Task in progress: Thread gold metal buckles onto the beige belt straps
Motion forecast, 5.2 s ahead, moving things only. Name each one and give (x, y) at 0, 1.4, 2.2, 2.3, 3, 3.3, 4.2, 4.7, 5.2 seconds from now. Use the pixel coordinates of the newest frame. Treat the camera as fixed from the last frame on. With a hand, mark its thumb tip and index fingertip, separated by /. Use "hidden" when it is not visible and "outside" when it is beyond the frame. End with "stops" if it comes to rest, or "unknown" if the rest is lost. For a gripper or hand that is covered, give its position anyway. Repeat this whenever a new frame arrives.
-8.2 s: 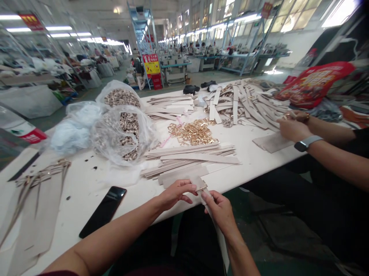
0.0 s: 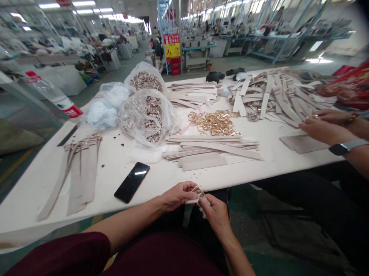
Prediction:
beige belt strap: (196, 202) (198, 197) (197, 166) (197, 164) (202, 166) (209, 164) (209, 164) (207, 163) (210, 166)
gold metal buckle: (198, 190) (185, 184) (175, 172) (175, 172) (171, 167) (171, 167) (177, 169) stops
small beige belt loop: hidden hidden (184, 135) (185, 135) (192, 151) (184, 168) stops
left hand: (200, 199)/(200, 192) (192, 193)/(193, 192) (181, 170)/(182, 171) (181, 171)/(182, 171) (178, 167)/(178, 165) (178, 166)/(177, 165) (179, 169)/(182, 167) (180, 170)/(183, 167) (178, 168)/(181, 166)
right hand: (198, 198)/(200, 208) (193, 196)/(196, 202) (184, 134)/(185, 135) (185, 134)/(185, 135) (193, 150)/(193, 153) (185, 165)/(188, 169) (186, 169)/(187, 170) (184, 169)/(187, 169) (188, 170)/(191, 175)

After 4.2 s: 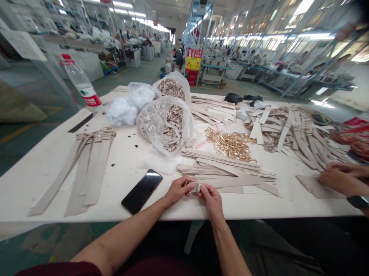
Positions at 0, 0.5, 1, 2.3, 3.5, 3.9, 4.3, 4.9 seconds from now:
beige belt strap: (228, 189) (226, 187) (229, 191) (240, 195) outside outside outside outside
gold metal buckle: (191, 185) (188, 186) (190, 187) (200, 192) (197, 227) (195, 231) (195, 233) (191, 230)
small beige belt loop: (197, 187) (197, 187) (199, 189) (210, 196) hidden hidden hidden hidden
left hand: (194, 186)/(195, 183) (195, 187)/(196, 184) (194, 185)/(195, 182) (206, 197)/(198, 194) (203, 235)/(194, 232) (201, 238)/(191, 235) (197, 239)/(192, 239) (194, 243)/(191, 242)
right hand: (201, 187)/(200, 188) (199, 187)/(200, 187) (204, 190)/(205, 195) (210, 200)/(209, 198) (198, 244)/(200, 226) (204, 247)/(204, 248) (203, 245)/(200, 242) (198, 242)/(195, 244)

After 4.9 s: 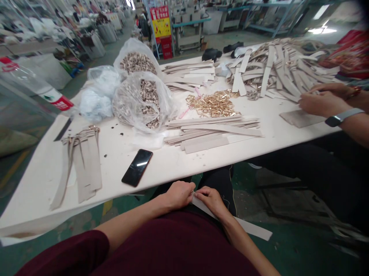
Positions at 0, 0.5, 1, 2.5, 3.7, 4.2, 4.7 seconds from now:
beige belt strap: (219, 215) (229, 218) (229, 219) (236, 226) (181, 176) (69, 171) (83, 174)
gold metal buckle: (187, 187) (184, 186) (182, 191) (190, 190) hidden (80, 131) (108, 136)
left hand: (192, 195)/(189, 195) (191, 192)/(185, 190) (187, 195)/(191, 194) (196, 193)/(198, 191) (170, 171)/(178, 170) (80, 129)/(82, 132) (185, 132)/(186, 130)
right hand: (196, 194)/(194, 197) (193, 204)/(195, 196) (195, 200)/(195, 200) (196, 194)/(201, 201) unknown

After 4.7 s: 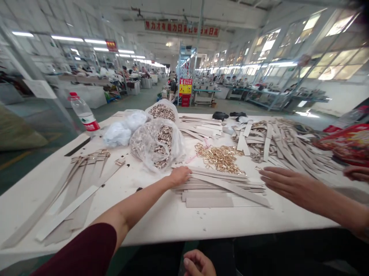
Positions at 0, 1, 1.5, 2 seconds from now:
beige belt strap: hidden (190, 206) (181, 222) (188, 236)
left hand: (191, 177)/(192, 176) (173, 202)/(177, 205) (173, 213)/(175, 205) (182, 233)/(190, 222)
right hand: (184, 252)/(185, 256) (200, 221)/(195, 205) unknown

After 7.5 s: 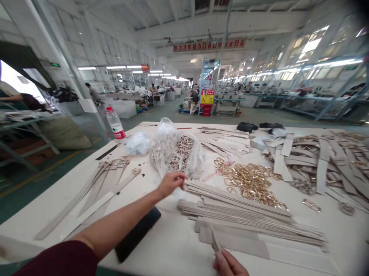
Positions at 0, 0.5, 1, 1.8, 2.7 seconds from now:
beige belt strap: hidden (245, 266) (244, 266) outside outside
small beige belt loop: (185, 179) hidden hidden (245, 261) (263, 249)
left hand: (185, 182)/(189, 180) (237, 256)/(239, 270) (239, 261)/(246, 253) outside/(250, 255) (260, 254)/(263, 245)

